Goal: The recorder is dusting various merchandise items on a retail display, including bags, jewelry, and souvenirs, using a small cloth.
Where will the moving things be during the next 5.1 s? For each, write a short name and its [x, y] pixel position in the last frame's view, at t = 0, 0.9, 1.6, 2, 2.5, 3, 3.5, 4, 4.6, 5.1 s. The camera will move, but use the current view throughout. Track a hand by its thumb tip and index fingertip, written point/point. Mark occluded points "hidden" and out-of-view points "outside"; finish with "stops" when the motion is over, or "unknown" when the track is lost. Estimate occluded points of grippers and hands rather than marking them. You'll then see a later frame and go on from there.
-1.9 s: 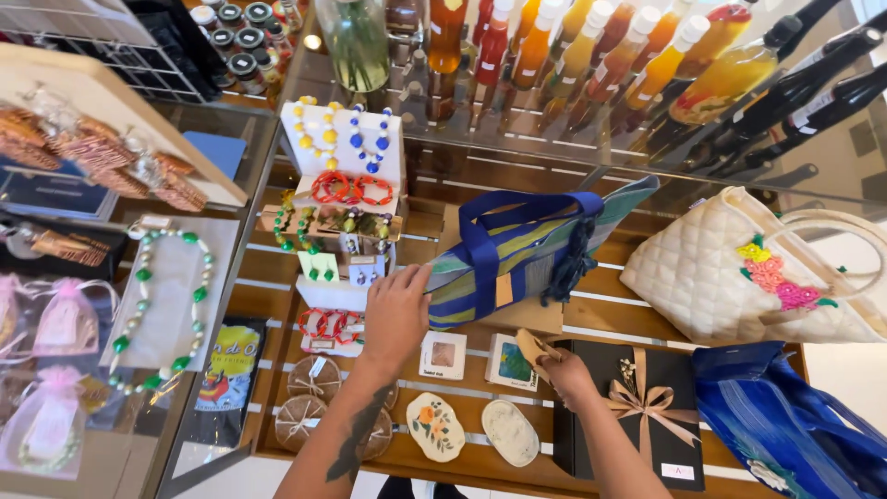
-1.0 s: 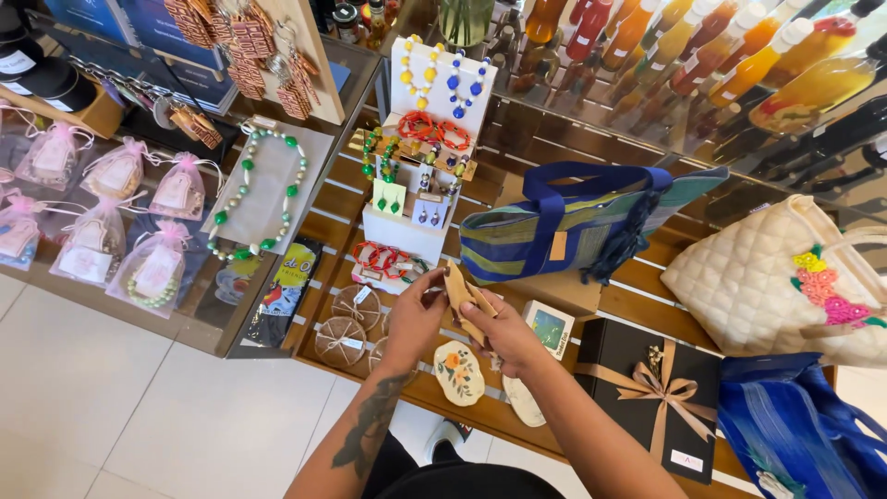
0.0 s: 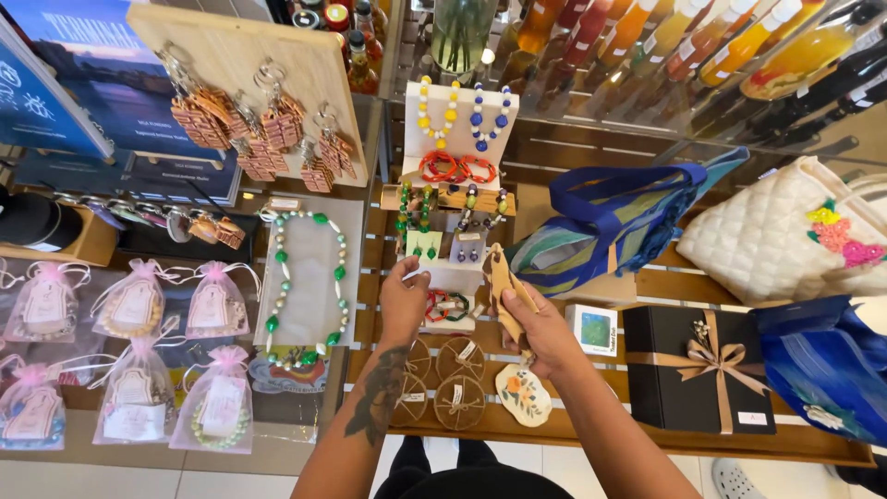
tan patterned dusting cloth: [504, 291] [532, 187] [535, 179] [532, 179] [527, 168] [437, 224] [459, 195] [448, 213] [455, 204] [470, 233]
red bead bracelet: [437, 166] [437, 166] [435, 155] [433, 155] [437, 170] [426, 186] [440, 228] [428, 251] [433, 237] [421, 145]
left hand: [426, 271]/[417, 255] [443, 175]/[442, 160] [431, 171]/[433, 169] [417, 156]/[420, 151] [436, 148]/[434, 132] [387, 170]/[394, 152] [445, 212]/[444, 194] [436, 232]/[431, 205] [440, 216]/[438, 194] [431, 148]/[426, 134]
right hand: [508, 286]/[499, 291] [535, 188]/[531, 193] [537, 179]/[531, 185] [534, 180]/[529, 184] [530, 170]/[524, 157] [458, 244]/[446, 217] [472, 209]/[468, 188] [460, 228]/[456, 210] [471, 216]/[466, 195] [481, 245]/[479, 233]

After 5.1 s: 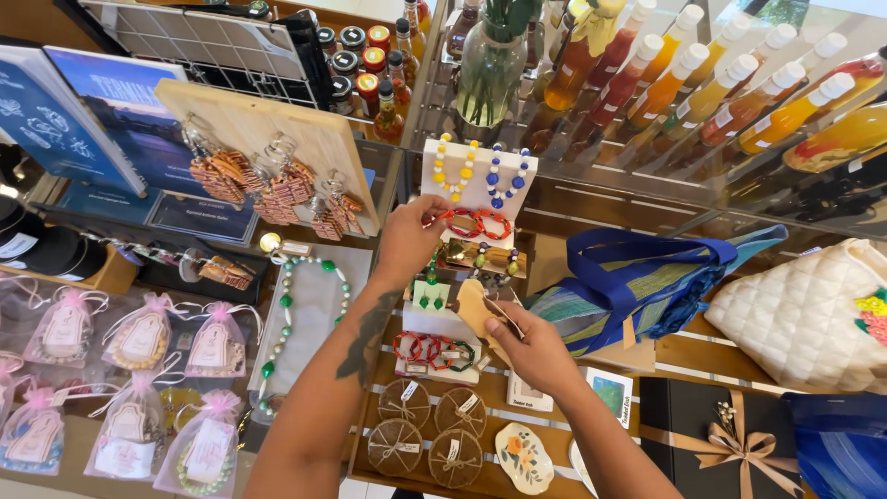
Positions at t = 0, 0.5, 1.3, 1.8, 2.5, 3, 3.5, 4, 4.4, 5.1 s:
tan patterned dusting cloth: [478, 308] [508, 294] [559, 288] [573, 291] [574, 269] [492, 253] [512, 274] [489, 268] [486, 319] [525, 285]
red bead bracelet: [437, 219] [458, 218] [450, 221] stops
red bead bracelet: [492, 225] [492, 225] [492, 225] [495, 229] [501, 202] [487, 239] [471, 281] [465, 289] [447, 237] [509, 216]
dark red bead bracelet: [464, 223] [464, 223] [464, 223] [464, 223] [464, 223] [464, 223] [464, 223] [464, 223] [464, 223] [499, 223]
left hand: [448, 220]/[445, 206] [450, 222]/[458, 218] [488, 221]/[474, 221] [479, 223]/[474, 224] [502, 210]/[491, 208] [462, 230]/[480, 209] [460, 254]/[475, 242] [467, 263]/[475, 250] [464, 241]/[461, 223] [510, 211]/[508, 194]
right hand: [487, 323]/[487, 308] [519, 313]/[514, 297] [567, 302]/[557, 288] [581, 303]/[572, 288] [582, 280]/[578, 262] [512, 276]/[510, 245] [531, 287]/[524, 264] [506, 280]/[501, 257] [504, 332]/[496, 283] [532, 291]/[517, 254]

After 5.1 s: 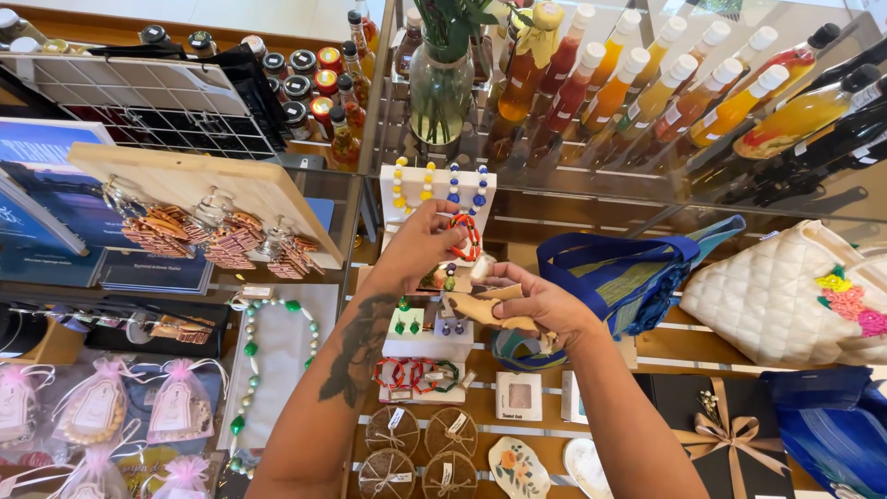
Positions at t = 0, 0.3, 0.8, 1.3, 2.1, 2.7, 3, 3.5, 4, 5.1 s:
tan patterned dusting cloth: [488, 308] [488, 301] [481, 316] [481, 322] [485, 321] [456, 242] [507, 218] [529, 229] [511, 199] [501, 207]
red bead bracelet: [466, 237] [467, 238] [449, 243] [449, 241] [451, 245] [446, 240] stops
dark red bead bracelet: [462, 240] [463, 239] [443, 241] [444, 239] [443, 243] [427, 239] [419, 237] stops
left hand: [465, 232]/[462, 215] [456, 231]/[457, 219] [454, 240]/[448, 228] [439, 238]/[443, 225] [436, 237]/[439, 227] [437, 234]/[440, 224] [410, 229]/[411, 221] [436, 218]/[432, 204] [452, 200]/[443, 185] [453, 208]/[444, 195]
right hand: [494, 315]/[477, 276] [498, 305]/[483, 268] [492, 321]/[475, 294] [493, 326]/[474, 298] [497, 327]/[477, 299] [465, 244]/[465, 226] [509, 213]/[507, 197] [542, 217]/[533, 220] [528, 177]/[500, 199] [513, 184]/[496, 199]

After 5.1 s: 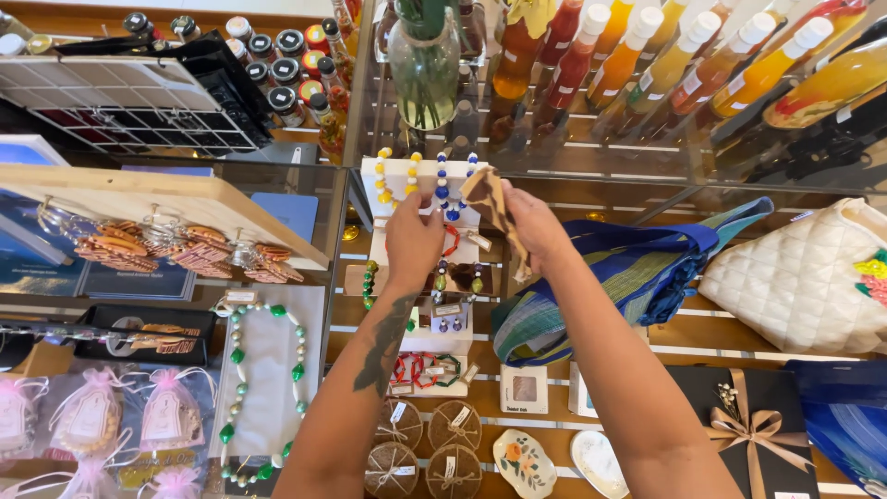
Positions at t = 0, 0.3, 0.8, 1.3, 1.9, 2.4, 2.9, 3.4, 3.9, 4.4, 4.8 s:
tan patterned dusting cloth: [492, 208] [507, 232] [390, 367] [321, 400] [247, 396] [285, 379] [290, 401] [286, 400] [296, 382] [263, 353] [256, 383]
green and white bead necklace: [265, 391] [265, 391] [265, 391] [258, 377] [259, 377] [249, 388] [282, 372] [285, 372] [273, 387] [247, 388] [243, 391]
left hand: [438, 211]/[429, 196] [420, 269]/[417, 254] [289, 408]/[273, 391] [290, 420]/[276, 407] [276, 432]/[283, 404] [281, 435]/[282, 405] [242, 339]/[222, 323] [236, 331]/[223, 321] [230, 352]/[201, 326] [283, 412]/[269, 400] [271, 418]/[266, 407]
right hand: [505, 182]/[487, 198] [524, 210]/[507, 226] [402, 362]/[391, 357] [330, 409]/[325, 391] [274, 425]/[254, 404] [293, 389]/[296, 371] [292, 400]/[294, 391] [287, 402]/[293, 392] [292, 386]/[293, 377] [293, 355]/[281, 332] [284, 385]/[263, 368]

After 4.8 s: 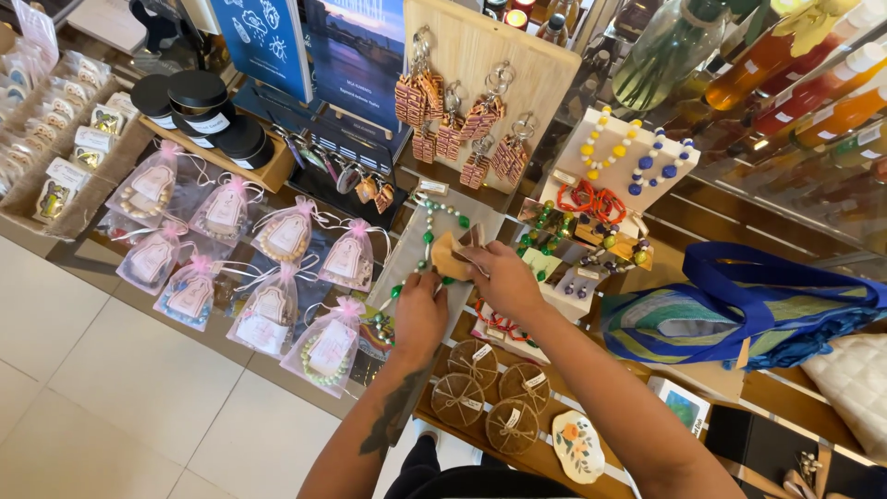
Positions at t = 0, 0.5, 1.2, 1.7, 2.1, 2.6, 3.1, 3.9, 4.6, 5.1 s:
tan patterned dusting cloth: [450, 255] [454, 239] [424, 242] [494, 301] [517, 302] [515, 274] [474, 253] [486, 254] [504, 300] [770, 309]
green and white bead necklace: [421, 261] [426, 254] [423, 272] [427, 258] [426, 278] [432, 270] [428, 267] [435, 255] [443, 249] [437, 279]
left hand: [441, 290]/[439, 280] [431, 296]/[425, 279] [423, 297]/[420, 283] [431, 295]/[422, 270] [512, 288]/[523, 283] [450, 298]/[432, 266] [425, 306]/[422, 286] [453, 296]/[438, 255] [463, 297]/[449, 256] [675, 344]/[683, 296]
right hand: [472, 267]/[460, 246] [471, 261]/[466, 241] [453, 259]/[443, 233] [501, 305]/[494, 297] [531, 317]/[525, 303] [529, 287]/[533, 269] [497, 270]/[488, 251] [505, 269]/[497, 250] [524, 314]/[512, 296] [768, 331]/[786, 311]

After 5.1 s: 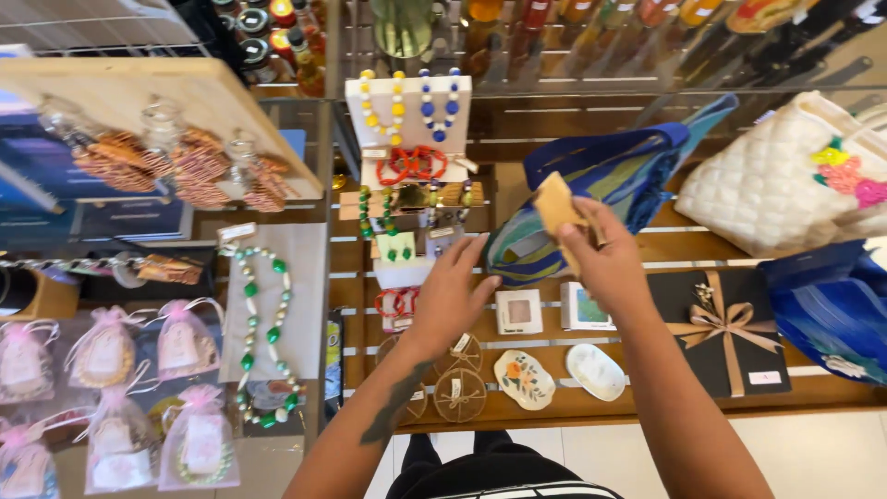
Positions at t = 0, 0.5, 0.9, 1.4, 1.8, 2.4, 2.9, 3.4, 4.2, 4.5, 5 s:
tan patterned dusting cloth: [557, 208] [546, 237] [611, 208] [624, 263] [625, 253] [657, 248] [644, 145] [637, 224] [681, 85] [703, 71] [699, 107]
blue and green striped tote bag: [596, 201] [598, 197] [588, 211] [587, 203] [581, 208] [576, 210] [583, 214] [584, 209] [579, 220] [584, 219] [589, 216]
left hand: [497, 281]/[483, 234] [523, 261]/[526, 241] [526, 260]/[523, 244] [548, 244]/[527, 226] [562, 197]/[538, 223] [579, 183]/[577, 168] [589, 122]/[639, 136] [602, 103]/[607, 87] [653, 154]/[653, 134] [634, 167]/[644, 134] [628, 165]/[632, 130]
right hand: [564, 229]/[571, 202] [580, 254]/[564, 238] [623, 228]/[630, 202] [625, 275]/[626, 263] [628, 260]/[623, 253] [663, 252]/[650, 249] [649, 175]/[651, 148] [655, 244]/[646, 223] [717, 103]/[728, 66] [731, 97]/[738, 70] [706, 129]/[712, 112]

